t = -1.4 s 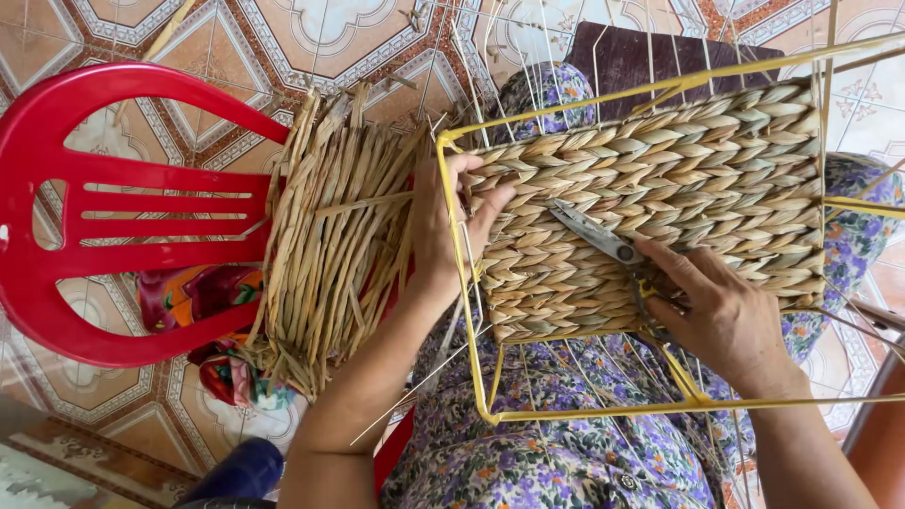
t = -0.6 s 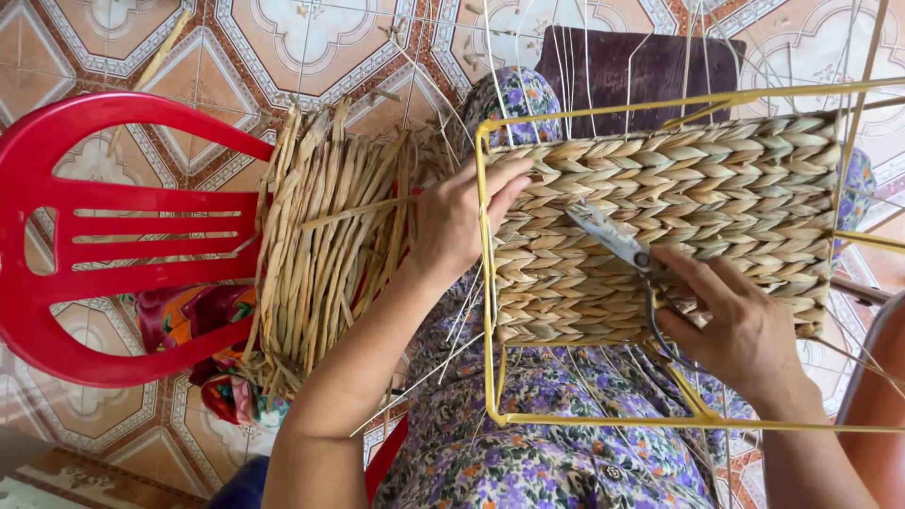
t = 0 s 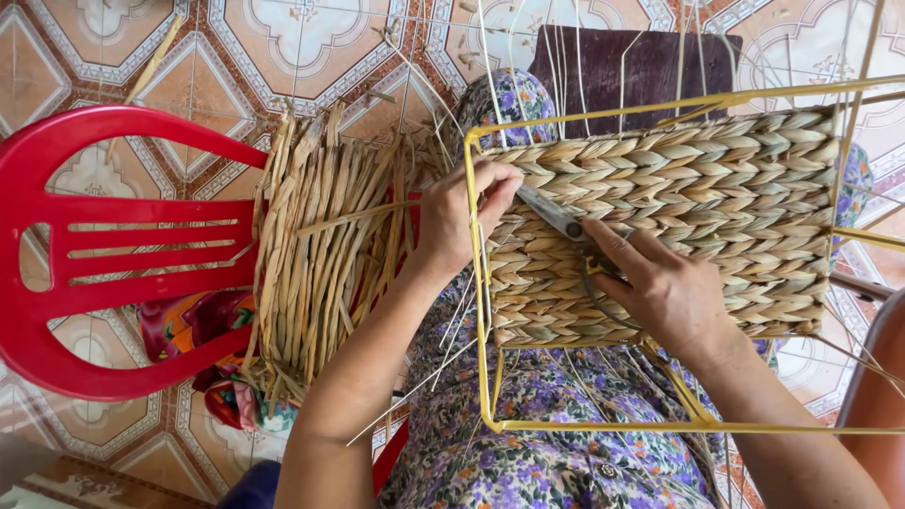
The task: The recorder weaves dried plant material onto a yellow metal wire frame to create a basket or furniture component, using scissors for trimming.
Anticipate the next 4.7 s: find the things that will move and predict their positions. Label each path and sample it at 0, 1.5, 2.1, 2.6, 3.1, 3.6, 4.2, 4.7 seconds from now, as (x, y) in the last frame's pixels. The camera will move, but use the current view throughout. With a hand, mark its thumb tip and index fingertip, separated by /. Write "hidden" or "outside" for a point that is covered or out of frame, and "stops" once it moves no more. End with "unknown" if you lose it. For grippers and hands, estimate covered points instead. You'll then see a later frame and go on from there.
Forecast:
metal scissors: (573, 229) (611, 258) (605, 255) (615, 255) (593, 255) (658, 280) (637, 289) (609, 287)
left hand: (516, 181)/(515, 179) (553, 206)/(553, 198) (547, 214)/(545, 204) (534, 201)/(525, 196) (518, 225)/(507, 217) (421, 214)/(415, 192) (536, 251)/(517, 244) (534, 261)/(525, 253)
right hand: (595, 279)/(589, 221) (628, 312)/(627, 247) (622, 308)/(621, 245) (627, 302)/(631, 250) (617, 305)/(607, 244) (685, 327)/(676, 266) (669, 339)/(652, 274) (640, 329)/(619, 270)

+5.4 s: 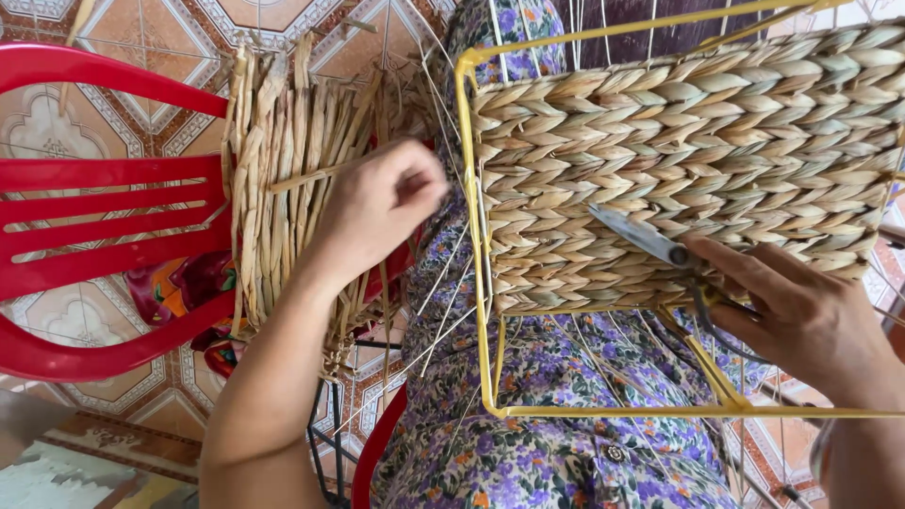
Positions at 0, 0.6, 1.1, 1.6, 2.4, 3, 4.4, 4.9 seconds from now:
yellow wire basket frame with woven base: (676, 181) (680, 170) (676, 172) (674, 169) (685, 182) (670, 176) (663, 174) (657, 174)
metal scissors: (679, 256) (725, 276) (638, 267) (631, 266) (730, 283) (746, 301) (739, 301) (761, 305)
left hand: (438, 189)/(428, 192) (515, 266)/(540, 240) (530, 243)/(537, 218) (531, 230)/(527, 227) (532, 261)/(552, 231) (693, 214)/(683, 211) (676, 227)/(679, 211) (709, 206)/(698, 205)
right hand: (707, 306)/(699, 237) (737, 327)/(744, 277) (675, 322)/(639, 253) (672, 322)/(634, 255) (747, 344)/(752, 279) (750, 361)/(768, 303) (730, 359)/(755, 303) (753, 362)/(778, 310)

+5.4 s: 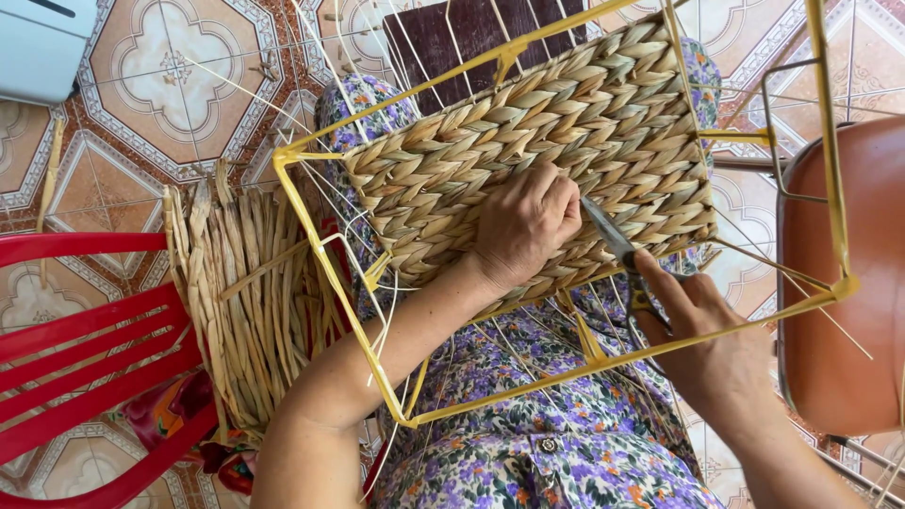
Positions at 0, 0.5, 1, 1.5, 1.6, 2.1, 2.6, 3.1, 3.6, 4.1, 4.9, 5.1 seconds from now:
metal scissors: (631, 260) (670, 269) (653, 313) (656, 322) (658, 319) (653, 311) (624, 287) (681, 320) (696, 325) (661, 308) outside outside
left hand: (572, 192)/(563, 198) (542, 207)/(573, 182) (512, 266)/(514, 255) (555, 279)/(555, 273) (557, 279)/(560, 276) (555, 287)/(548, 280) (554, 279)/(552, 276) (552, 248)/(548, 239) (613, 256)/(606, 262) (613, 262)/(607, 264) (326, 337)/(331, 328) (267, 345)/(253, 317)
right hand: (641, 313)/(639, 259) (677, 326)/(685, 270) (676, 363)/(668, 307) (682, 369)/(666, 314) (685, 367)/(669, 312) (686, 362)/(666, 299) (676, 327)/(633, 280) (715, 368)/(697, 314) (708, 371)/(707, 320) (675, 353)/(671, 303) (871, 350)/outside (878, 324)/outside

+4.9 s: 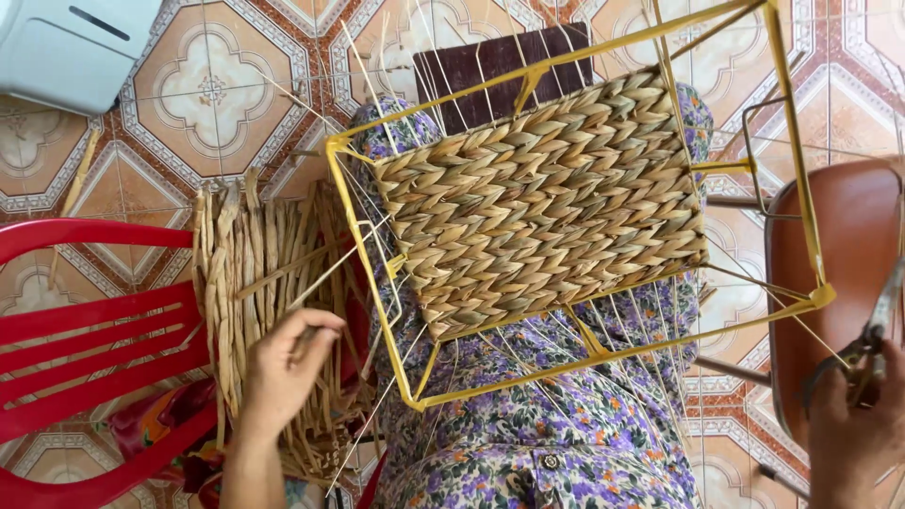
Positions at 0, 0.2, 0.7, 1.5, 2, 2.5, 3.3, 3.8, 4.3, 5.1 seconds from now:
yellow wire basket frame with woven base: (542, 205) (542, 205) (553, 206) (465, 120) (526, 124) (534, 41) (526, 159) (570, 186) (556, 170) (569, 178)
metal scissors: (870, 339) (873, 313) (884, 313) (849, 317) stops
left hand: (329, 337)/(334, 329) (282, 327)/(272, 301) (396, 348)/(404, 291) (364, 305)/(350, 270) (529, 296)/(505, 273) (578, 196)/(553, 182) (430, 217)/(383, 184) (426, 233)/(410, 184) (402, 204)/(379, 159) (404, 195)/(397, 179)
right hand: (838, 376)/(878, 356) (842, 350)/(871, 332) (856, 353)/(880, 333) (784, 172)/(823, 125) (571, 51)/(524, 20) outside (657, 113)/(644, 109) (645, 81)/(638, 74) unknown

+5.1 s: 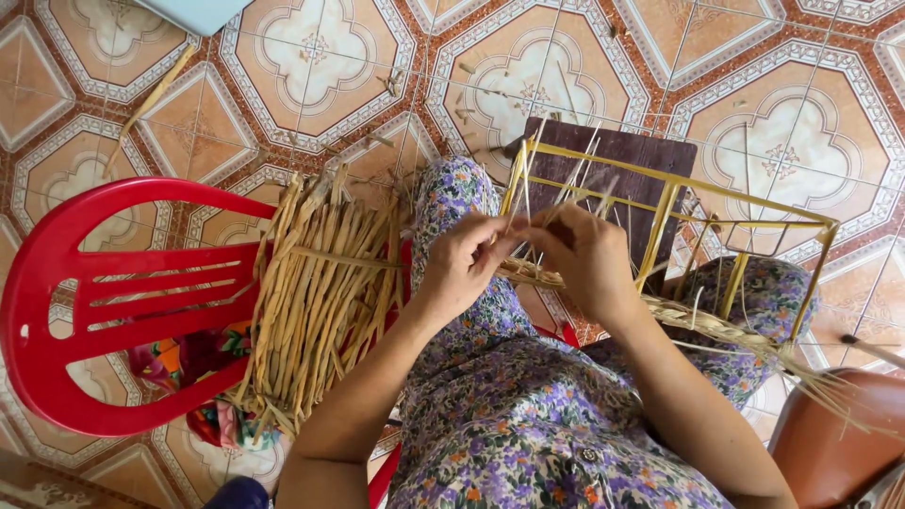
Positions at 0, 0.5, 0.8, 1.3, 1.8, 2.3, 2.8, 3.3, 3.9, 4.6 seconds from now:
yellow wire basket frame with woven base: (658, 269) (665, 266) (669, 261) (668, 259) (667, 262) (669, 258) (671, 251) (668, 252) (661, 250) (667, 257)
left hand: (510, 239)/(510, 222) (532, 247)/(522, 242) (539, 214)/(528, 207) (543, 206)/(531, 198) (549, 276)/(545, 265) (543, 278)/(550, 268) (556, 252)/(546, 249) (558, 252)/(548, 243) (555, 276)/(570, 278) (567, 286)/(573, 281)
right hand: (529, 234)/(536, 227) (538, 241)/(538, 234) (559, 226)/(559, 210) (556, 208)/(555, 201) (573, 220)/(578, 232) (552, 274)/(563, 270) (663, 276)/(642, 279) (584, 237)/(588, 237) (580, 288)/(585, 293) (588, 275)/(590, 281)

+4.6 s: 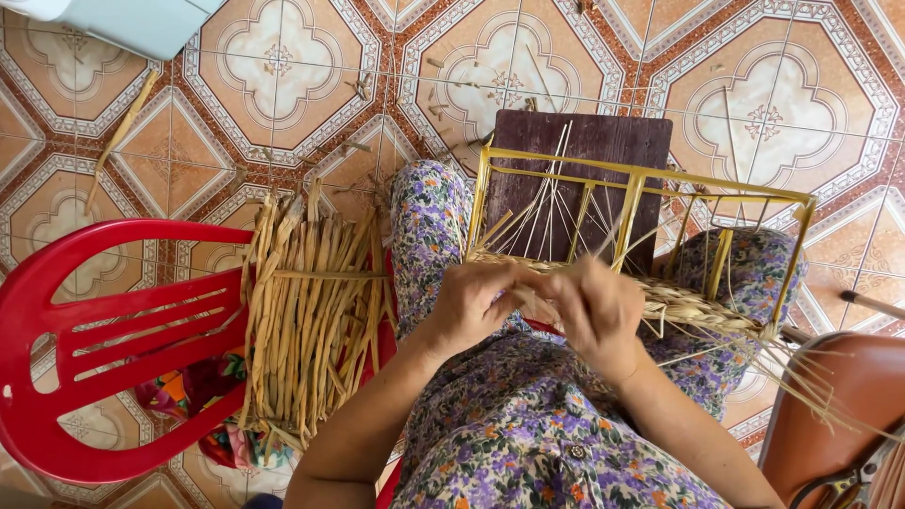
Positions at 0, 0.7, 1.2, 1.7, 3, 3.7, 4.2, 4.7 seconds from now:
yellow wire basket frame with woven base: (629, 247) (623, 246) (624, 243) (629, 249) (625, 241) (618, 245) stops
left hand: (537, 287)/(540, 282) (539, 241)/(535, 234) (559, 285)/(548, 280) (565, 304)/(567, 292) (591, 288)/(574, 255) (590, 362)/(593, 339) (636, 274)/(630, 270) (613, 311)/(621, 297)
right hand: (553, 275)/(557, 280) (580, 288)/(589, 267) (576, 241)/(588, 249) (569, 315)/(577, 320) (588, 244)/(627, 190) (666, 300)/(681, 269) (645, 258)/(653, 239) (639, 323)/(647, 328)

